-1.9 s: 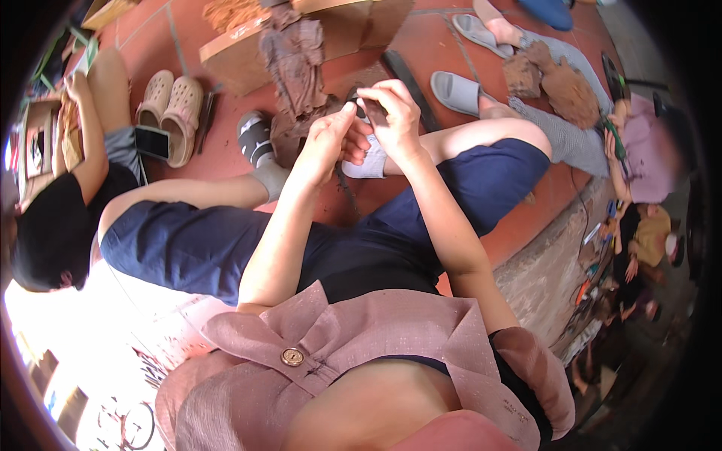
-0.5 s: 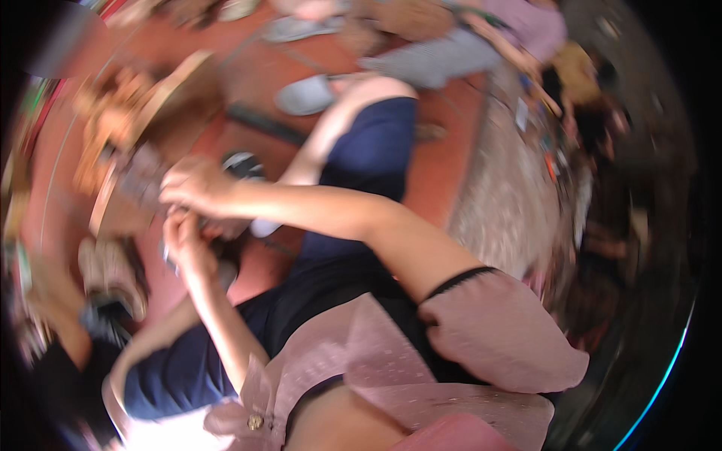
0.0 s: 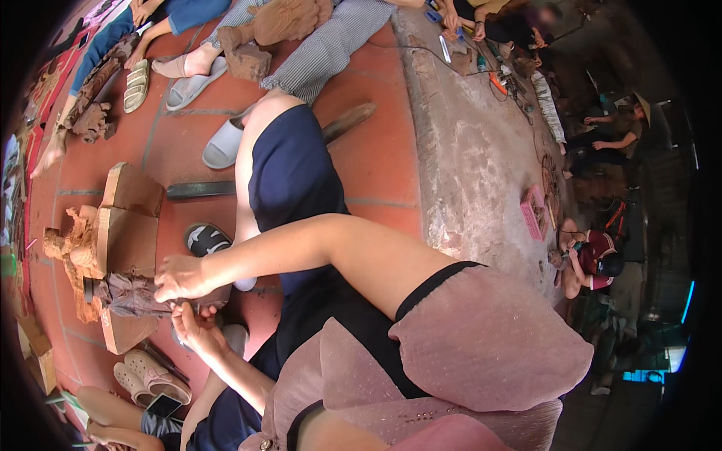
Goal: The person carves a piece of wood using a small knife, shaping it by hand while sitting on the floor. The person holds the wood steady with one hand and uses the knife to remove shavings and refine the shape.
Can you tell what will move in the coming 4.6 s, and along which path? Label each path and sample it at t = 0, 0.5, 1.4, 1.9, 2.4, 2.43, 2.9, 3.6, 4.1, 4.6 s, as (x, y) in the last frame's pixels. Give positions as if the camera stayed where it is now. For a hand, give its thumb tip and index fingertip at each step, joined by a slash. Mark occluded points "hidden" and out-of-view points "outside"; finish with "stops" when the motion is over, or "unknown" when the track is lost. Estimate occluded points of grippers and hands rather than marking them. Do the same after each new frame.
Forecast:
small flat metal carving knife: hidden hidden (193, 228) (182, 265) (175, 265) (173, 263) (168, 262) (173, 261) (176, 258) (179, 257)
left hand: (179, 304)/(178, 304) (178, 300)/(178, 300) (184, 285)/(151, 283) (210, 303)/(203, 298) (197, 297)/(191, 292) (196, 296)/(190, 291) (199, 292)/(193, 287) (200, 292)/(187, 289) (202, 290)/(178, 304) (198, 281)/(173, 277)
right hand: (169, 299)/(169, 298) (164, 299)/(162, 297) (184, 255)/(182, 254) (161, 289)/(156, 284) (157, 279)/(154, 277) (155, 278)/(153, 276) (158, 275)/(156, 272) (159, 272)/(157, 270) (161, 272)/(159, 271) (170, 269)/(165, 265)

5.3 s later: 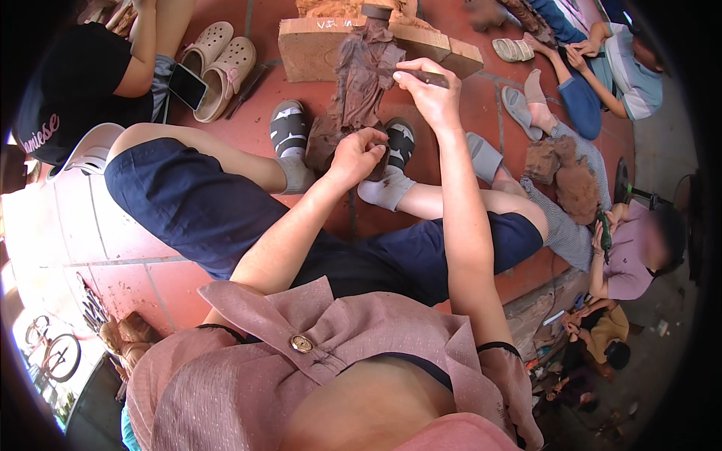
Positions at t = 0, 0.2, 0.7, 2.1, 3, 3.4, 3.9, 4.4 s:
small flat metal carving knife: (420, 77) (400, 87) (414, 66) (423, 59) (408, 50) (404, 71) (427, 71) (394, 93)
left hand: (381, 148)/(384, 140) (382, 147)/(380, 134) (386, 149)/(375, 125) (432, 114)/(383, 63) (426, 113)/(380, 64) (424, 126)/(376, 84) (434, 131)/(383, 80) (411, 140)/(363, 99)
right hand: (396, 77)/(397, 71) (379, 93)/(379, 86) (391, 76)/(390, 69) (398, 63)/(397, 59) (387, 60)/(387, 56) (381, 83)/(380, 77) (404, 73)/(402, 68) (377, 97)/(373, 91)

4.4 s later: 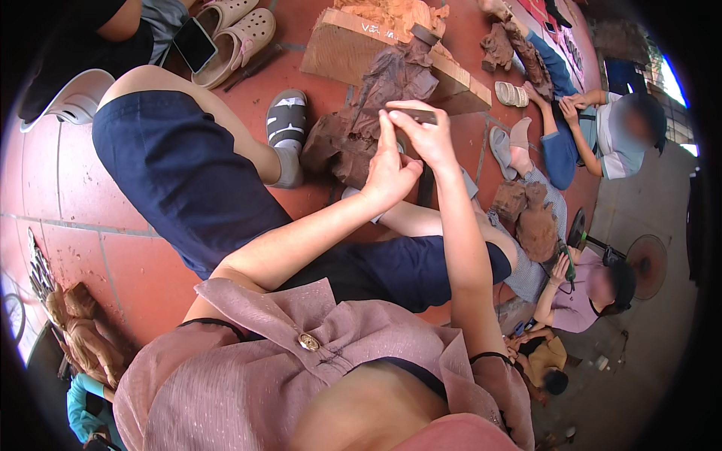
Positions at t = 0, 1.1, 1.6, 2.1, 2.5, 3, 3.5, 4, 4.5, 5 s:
small flat metal carving knife: (411, 115) (425, 110) (415, 118) (396, 126) (413, 123) (394, 120) (394, 108) (399, 111) (394, 102) (405, 106)
left hand: (414, 163)/(377, 112) (424, 165)/(399, 109) (418, 172)/(392, 115) (415, 180)/(387, 122) (414, 178)/(392, 120) (405, 171)/(389, 121) (403, 161)/(384, 110) (404, 165)/(393, 116) (400, 158)/(385, 110) (403, 153)/(394, 107)
right hand: (394, 114)/(391, 107) (398, 111)/(397, 105) (395, 116)/(393, 110) (389, 125)/(386, 117) (398, 123)/(394, 116) (380, 123)/(377, 116) (379, 115)/(378, 106) (383, 117)/(383, 110) (378, 111)/(377, 102) (387, 111)/(388, 103)

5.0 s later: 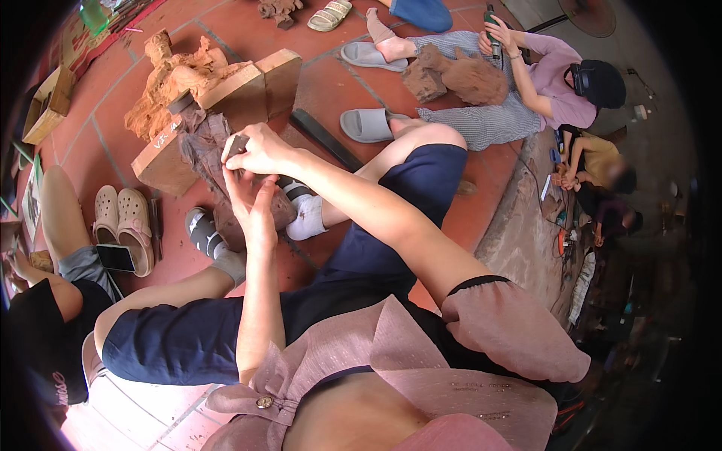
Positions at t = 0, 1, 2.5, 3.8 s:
small flat metal carving knife: (237, 147) (235, 145) (235, 152) (258, 156)
left hand: (267, 179)/(230, 158) (270, 179)/(223, 156) (281, 185)/(229, 160) (288, 180)/(232, 171)
right hand: (230, 166)/(226, 160) (225, 164)/(224, 159) (226, 166)/(225, 162) (246, 167)/(239, 162)

